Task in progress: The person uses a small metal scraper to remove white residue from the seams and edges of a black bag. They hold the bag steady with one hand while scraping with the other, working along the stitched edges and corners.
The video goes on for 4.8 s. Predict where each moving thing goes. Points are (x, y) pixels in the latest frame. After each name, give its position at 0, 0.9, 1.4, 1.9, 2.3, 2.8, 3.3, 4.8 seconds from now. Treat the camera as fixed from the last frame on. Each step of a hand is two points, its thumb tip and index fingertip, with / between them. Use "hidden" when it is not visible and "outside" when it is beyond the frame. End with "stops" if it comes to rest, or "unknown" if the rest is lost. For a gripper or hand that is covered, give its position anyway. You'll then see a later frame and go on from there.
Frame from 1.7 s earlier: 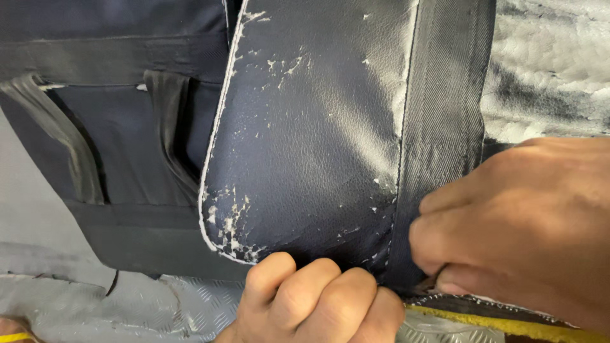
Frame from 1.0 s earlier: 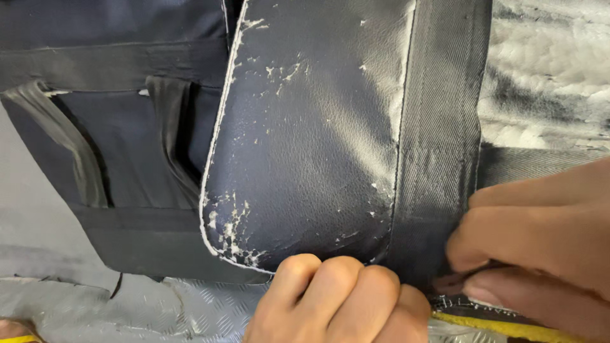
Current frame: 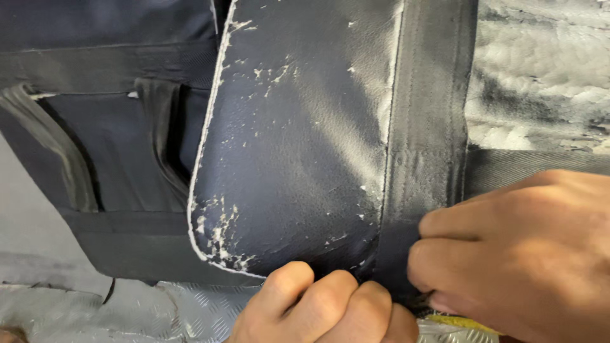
worn black leather bag with peeling surface and straps: (427, 129) (427, 129) (427, 130) (425, 131) (424, 132) (425, 135) (425, 134) (419, 144)
small metal razor blade: (422, 302) (433, 304) (471, 304) (506, 304) (469, 310) hidden hidden hidden
left hand: (388, 301)/(386, 307) (386, 312)/(385, 312) (388, 317)/(385, 314) (422, 297)/(414, 300) (420, 308)/(414, 322) (423, 325)/(414, 331) (423, 328)/(417, 334) (421, 342)/(416, 341)
right hand: (445, 307)/(441, 282) (457, 311)/(453, 288) (465, 305)/(463, 284) (513, 318)/(514, 292) (503, 324)/(497, 305) (469, 337)/(469, 312) (494, 337)/(480, 305) outside/(472, 338)

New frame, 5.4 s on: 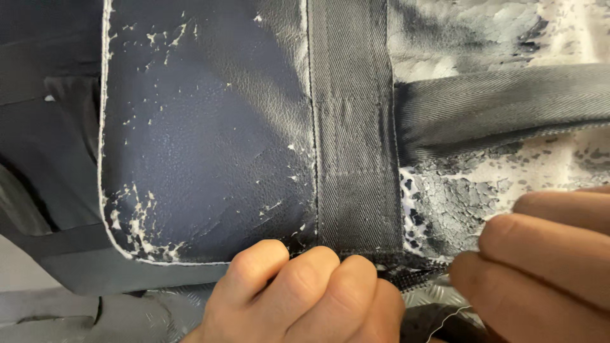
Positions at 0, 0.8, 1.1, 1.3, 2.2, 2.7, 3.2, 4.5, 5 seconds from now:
worn black leather bag with peeling surface and straps: (354, 78) (356, 76) (356, 79) (357, 78) (359, 82) (362, 81) (357, 77) (354, 72) (367, 76)
small metal razor blade: hidden hidden hidden hidden hidden hidden (476, 245) (537, 233) hidden
left hand: (371, 282)/(376, 285) (377, 282)/(378, 291) (373, 288)/(375, 294) (370, 285)/(375, 291) (420, 301)/(400, 317) (424, 302)/(424, 315) (396, 313)/(395, 290) (409, 285)/(410, 282) (417, 314)/(423, 297)
right hand: (445, 312)/(441, 260) (477, 321)/(457, 266) (480, 319)/(467, 273) (491, 327)/(463, 268) (493, 311)/(485, 266) (501, 318)/(470, 266) (510, 261)/(487, 236) (578, 249)/(571, 219) (609, 249)/outside

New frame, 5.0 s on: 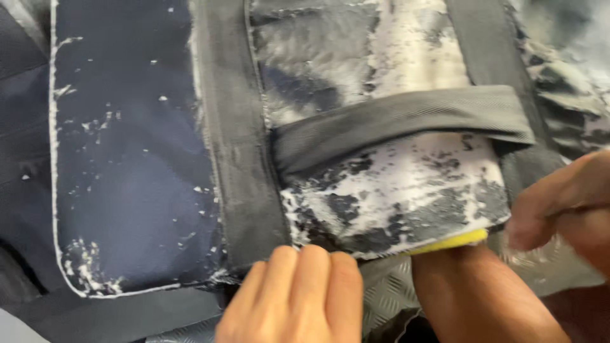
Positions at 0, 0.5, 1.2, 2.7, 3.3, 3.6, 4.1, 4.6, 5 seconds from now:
worn black leather bag with peeling surface and straps: (236, 122) (239, 121) (185, 130) (210, 67) (213, 55) (190, 51) (186, 50) (157, 49) (145, 54)
small metal razor blade: hidden hidden (379, 210) (450, 163) (409, 180) (388, 189) (352, 203) (370, 190) (389, 194)
left hand: (322, 296)/(323, 280) (330, 335)/(328, 280) (270, 340)/(270, 299) (243, 163)/(250, 143) (304, 163)/(267, 85) (286, 142)/(266, 98) (270, 142)/(253, 97) (277, 127)/(257, 100) (279, 127)/(269, 85)
right hand: (530, 219)/(531, 216) (534, 201)/(537, 201) (395, 205)/(400, 201) (439, 180)/(408, 193) (424, 173)/(397, 167) (399, 186)/(390, 167) (369, 221)/(377, 196) (389, 194)/(396, 176) (406, 198)/(414, 178)

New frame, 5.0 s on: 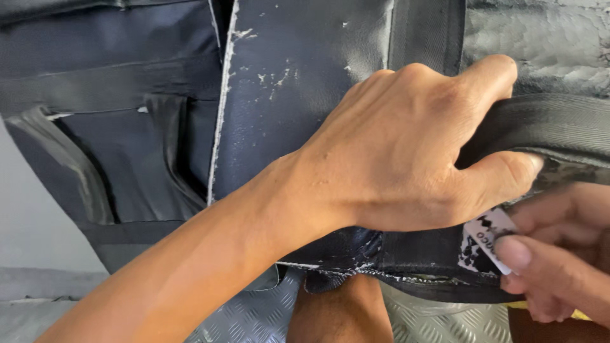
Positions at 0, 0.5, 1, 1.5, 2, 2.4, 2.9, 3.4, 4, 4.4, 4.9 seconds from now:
worn black leather bag with peeling surface and straps: (426, 57) (443, 79) (468, 82) (513, 90) (518, 72) (511, 73) (509, 75) (519, 84) (480, 78) (526, 59) (497, 67)
small metal razor blade: (493, 236) (506, 251) (598, 285) (540, 287) (559, 302) hidden hidden hidden (576, 188) (475, 180) (445, 193)
left hand: (516, 170)/(483, 109) (527, 200)/(500, 106) (510, 199)/(470, 125) (491, 186)/(509, 88) (484, 199)/(467, 112) (497, 198)/(467, 119) (474, 216)/(480, 187) (455, 213)/(522, 156) (463, 247)/(468, 224) (486, 234)/(484, 215) (494, 248)/(463, 221)
right hand: (519, 250)/(525, 228) (517, 262)/(530, 244) (537, 261)/(486, 206) (542, 293)/(549, 277) (534, 284)/(557, 273) (535, 272)/(551, 268) (545, 219)/(555, 230) (514, 283)/(520, 290) (557, 186)/(539, 177) (495, 192)/(493, 183) (461, 213)/(480, 208)

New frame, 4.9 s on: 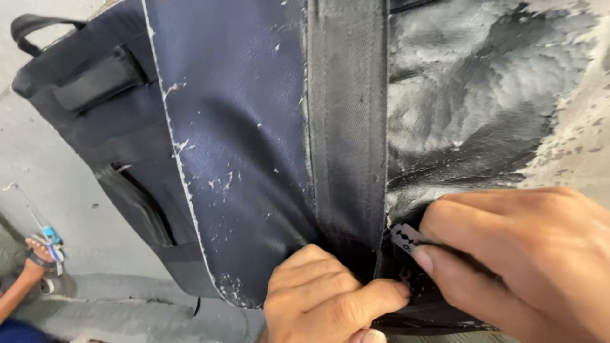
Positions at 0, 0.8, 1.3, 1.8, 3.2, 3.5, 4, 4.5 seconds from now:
small metal razor blade: (410, 239) (404, 253) (403, 257) (405, 259) (412, 250) (442, 211) (432, 269) (421, 236)
left hand: (391, 332)/(396, 285) (399, 307)/(395, 288) (400, 307)/(394, 290) (398, 303)/(397, 289) (396, 302)/(397, 288) (391, 307)/(397, 292) (387, 305)/(395, 292) (388, 311)/(383, 300)
right hand: (425, 263)/(450, 256) (422, 270)/(443, 261) (424, 277)/(438, 263) (427, 278)/(444, 266) (437, 271)/(455, 259) (464, 227)/(464, 227) (439, 236)/(432, 238) (440, 233)/(434, 240)

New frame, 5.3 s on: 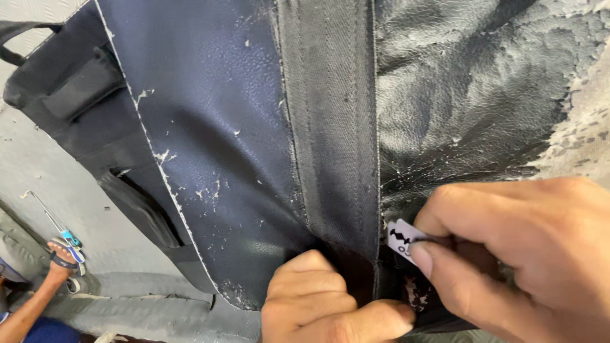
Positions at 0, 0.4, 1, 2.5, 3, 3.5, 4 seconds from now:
worn black leather bag with peeling surface and straps: (337, 162) (344, 158) (350, 156) (358, 166) (339, 201) (355, 188) (355, 189)
small metal razor blade: (407, 240) (407, 237) (420, 229) (467, 309) outside outside outside
left hand: (402, 326)/(396, 304) (408, 315)/(404, 301) (394, 316)/(407, 298) (436, 285)/(404, 222) (412, 308)/(376, 287) (392, 309)/(395, 304) (405, 319)/(391, 313)
right hand: (432, 255)/(440, 251) (421, 257)/(436, 252) (456, 250)/(459, 238) (479, 325)/(488, 288) outside outside outside

